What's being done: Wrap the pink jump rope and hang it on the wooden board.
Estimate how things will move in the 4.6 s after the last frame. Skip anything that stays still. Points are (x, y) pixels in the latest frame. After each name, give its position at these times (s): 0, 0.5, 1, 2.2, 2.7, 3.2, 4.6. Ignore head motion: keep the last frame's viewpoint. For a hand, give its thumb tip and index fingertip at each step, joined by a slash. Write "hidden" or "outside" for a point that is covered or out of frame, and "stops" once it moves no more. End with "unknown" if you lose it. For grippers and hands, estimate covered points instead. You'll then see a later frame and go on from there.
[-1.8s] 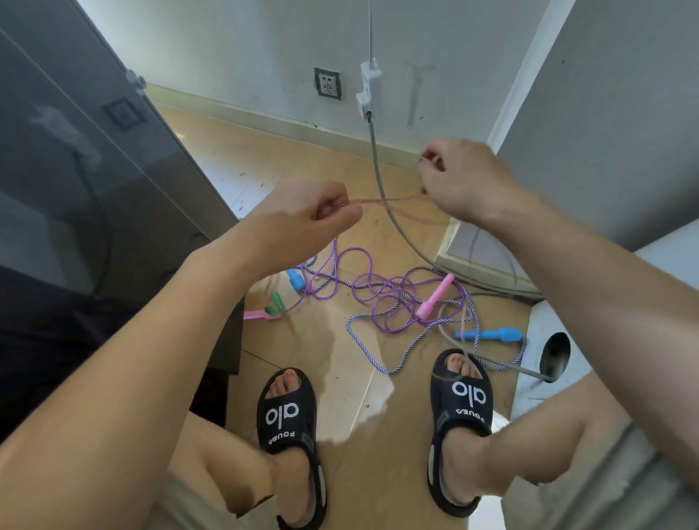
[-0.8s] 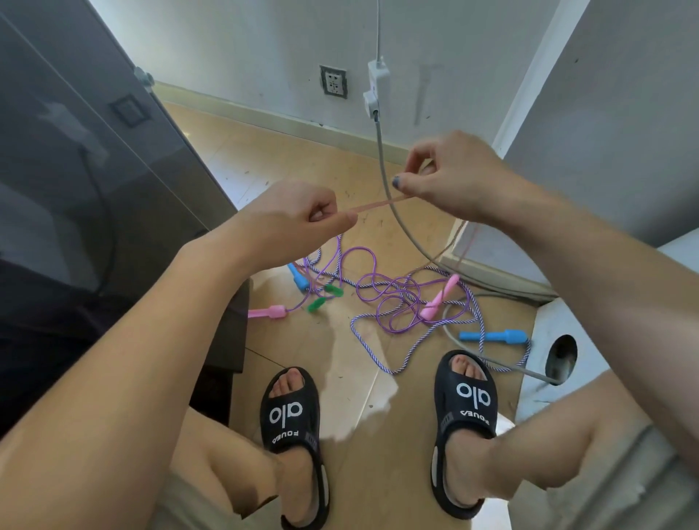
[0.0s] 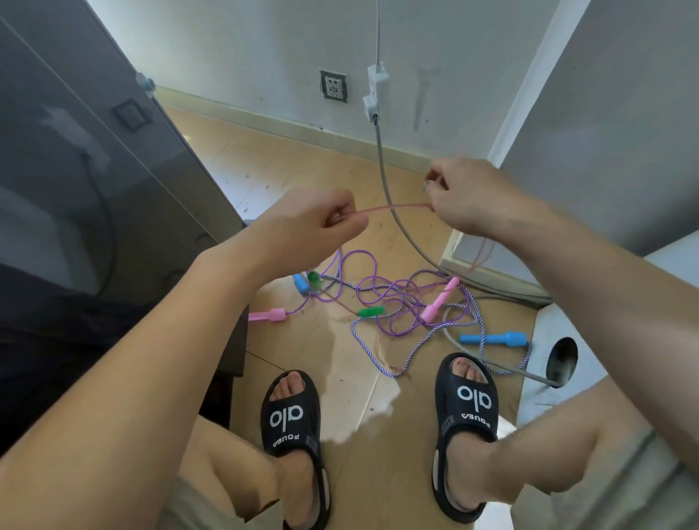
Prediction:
pink jump rope with green handles: (371, 209) (364, 214) (359, 223) (368, 222) (367, 236) (373, 218) (351, 250)
left hand: (363, 217)/(338, 231) (347, 226)/(318, 234) (356, 230)/(336, 238) (358, 228)/(342, 247) (370, 225)/(354, 249) (366, 211)/(350, 244) (363, 224)/(349, 249)
right hand: (430, 181)/(426, 188) (414, 177)/(418, 185) (362, 205)/(375, 222) (386, 188)/(416, 209) (373, 203)/(375, 228) (370, 187)/(390, 212) (411, 239)/(394, 220)

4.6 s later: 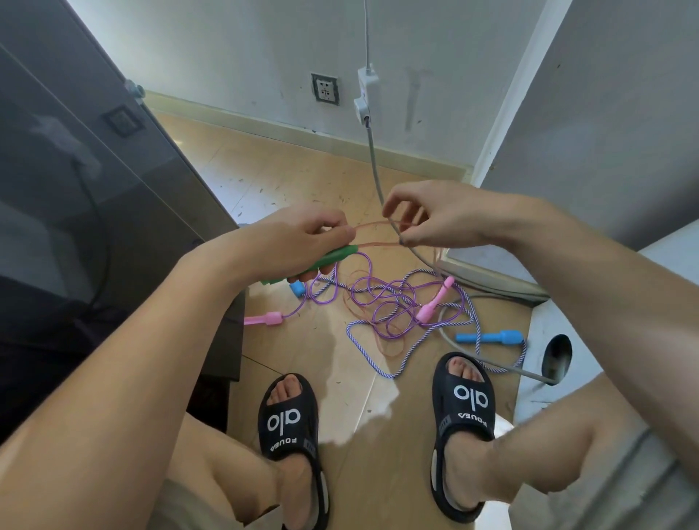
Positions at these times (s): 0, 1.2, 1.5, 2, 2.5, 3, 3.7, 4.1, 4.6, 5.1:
pink jump rope with green handles: (343, 252) (351, 217) (354, 210) (354, 207) (360, 196) (323, 163) (380, 209) (416, 238) (349, 178) (339, 212)
left hand: (354, 226)/(341, 252) (363, 225)/(366, 229) (365, 223)/(351, 212) (364, 226)/(335, 212) (372, 214)/(345, 226) (342, 182)/(331, 190) (372, 238)/(353, 259) (417, 239)/(386, 262) (347, 168)/(339, 195) (346, 208)/(319, 218)
right hand: (402, 240)/(385, 222) (361, 190)/(366, 200) (362, 178)/(368, 193) (364, 173)/(368, 191) (376, 142)/(371, 186) (357, 192)/(354, 199) (362, 227)/(385, 235) (364, 169)/(379, 201) (359, 207)/(352, 244) (351, 211)/(362, 252)

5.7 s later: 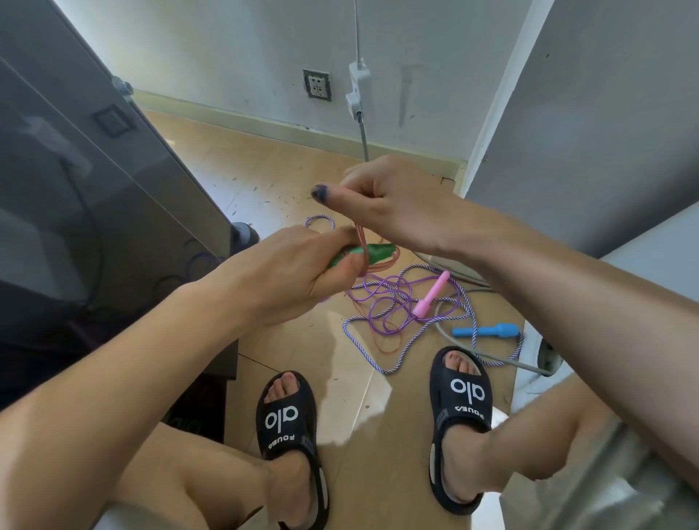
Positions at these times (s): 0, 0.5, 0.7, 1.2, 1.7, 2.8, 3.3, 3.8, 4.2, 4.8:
pink jump rope with green handles: (366, 255) (370, 267) (351, 232) (279, 203) (346, 251) (315, 216) (324, 260) (314, 255) (325, 271) (320, 203)
left hand: (366, 249)/(356, 255) (371, 281)/(349, 275) (350, 247)/(335, 250) (282, 222)/(288, 214) (332, 250)/(323, 252) (303, 234)/(298, 227) (310, 261)/(315, 246) (326, 267)/(320, 277) (318, 275)/(310, 283) (333, 242)/(306, 254)
right hand: (312, 185)/(376, 206) (304, 203)/(368, 226) (329, 207)/(366, 237) (320, 228)/(344, 257) (308, 195)/(349, 208) (315, 236)/(341, 254) (322, 238)/(323, 258) (320, 232)/(339, 251) (297, 238)/(344, 259) (336, 196)/(376, 236)

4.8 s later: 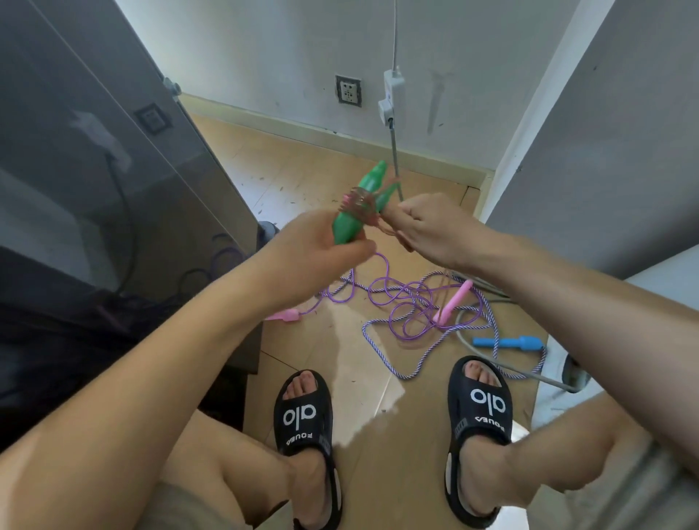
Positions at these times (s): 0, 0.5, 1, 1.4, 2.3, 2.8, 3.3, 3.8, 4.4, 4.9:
pink jump rope with green handles: (360, 204) (338, 235) (403, 260) (362, 210) (405, 270) (401, 236) (394, 240) (319, 227) (381, 258) (400, 229)
left hand: (373, 243)/(346, 254) (326, 257)/(322, 265) (389, 273)/(374, 265) (360, 251)/(355, 224) (381, 281)/(374, 256) (397, 274)/(399, 230) (390, 275)/(397, 244) (312, 253)/(299, 239) (399, 284)/(363, 239) (416, 241)/(403, 212)
right hand: (375, 199)/(410, 240) (342, 227)/(390, 241) (362, 210)/(416, 219) (371, 212)/(401, 248) (338, 187)/(400, 201) (385, 240)/(388, 251) (372, 262)/(397, 264) (344, 241)/(389, 265) (333, 188)/(386, 210) (373, 230)/(390, 232)

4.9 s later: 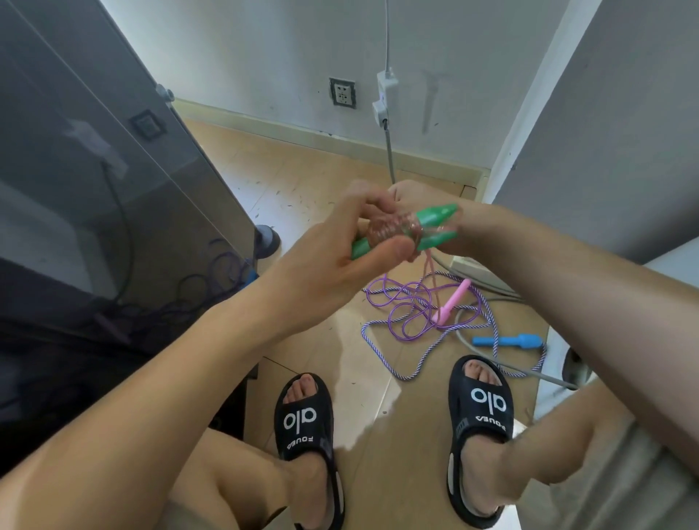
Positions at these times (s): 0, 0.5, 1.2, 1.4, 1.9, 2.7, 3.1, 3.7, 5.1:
pink jump rope with green handles: (394, 231) (325, 212) (357, 226) (314, 201) (358, 249) (368, 250) (361, 242) (363, 214) (348, 197)
left hand: (409, 243)/(396, 214) (323, 198)/(321, 228) (338, 181)/(360, 243) (293, 173)/(319, 212) (339, 210)/(347, 256) (392, 259)/(376, 252) (387, 257)/(377, 243) (380, 207)/(383, 201) (343, 180)/(349, 186)
right hand: (368, 232)/(385, 234) (343, 206)/(385, 237) (362, 209)/(402, 233) (367, 189)/(404, 234) (339, 203)/(387, 223) (346, 190)/(370, 225) (355, 188)/(389, 226) (391, 220)/(391, 220) (384, 208)/(376, 202)

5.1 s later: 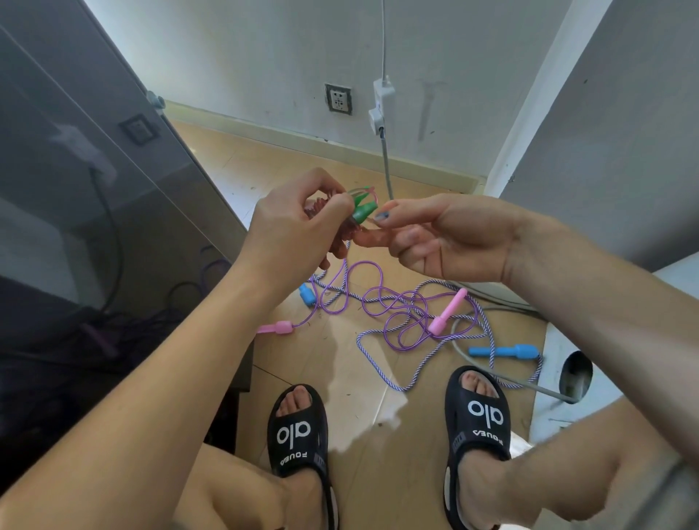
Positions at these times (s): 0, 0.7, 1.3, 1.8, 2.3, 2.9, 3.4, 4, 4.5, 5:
pink jump rope with green handles: (344, 214) (341, 209) (345, 224) (353, 226) (343, 218) (336, 211) (332, 210) (341, 207) (347, 203) (346, 221)
left hand: (339, 197)/(345, 203) (331, 195)/(339, 202) (341, 198)/(349, 209) (347, 205)/(354, 215) (339, 201)/(344, 209) (349, 200)/(338, 207) (357, 198)/(335, 201) (362, 201)/(348, 204) (356, 205)/(340, 207) (356, 209)/(357, 205)
right hand: (381, 227)/(373, 221) (398, 213)/(362, 203) (383, 194)/(367, 193) (384, 204)/(383, 197) (367, 206)/(366, 197) (360, 214)/(361, 199) (363, 227)/(360, 217) (380, 175)/(372, 186) (376, 199)/(382, 200) (375, 174)/(369, 188)

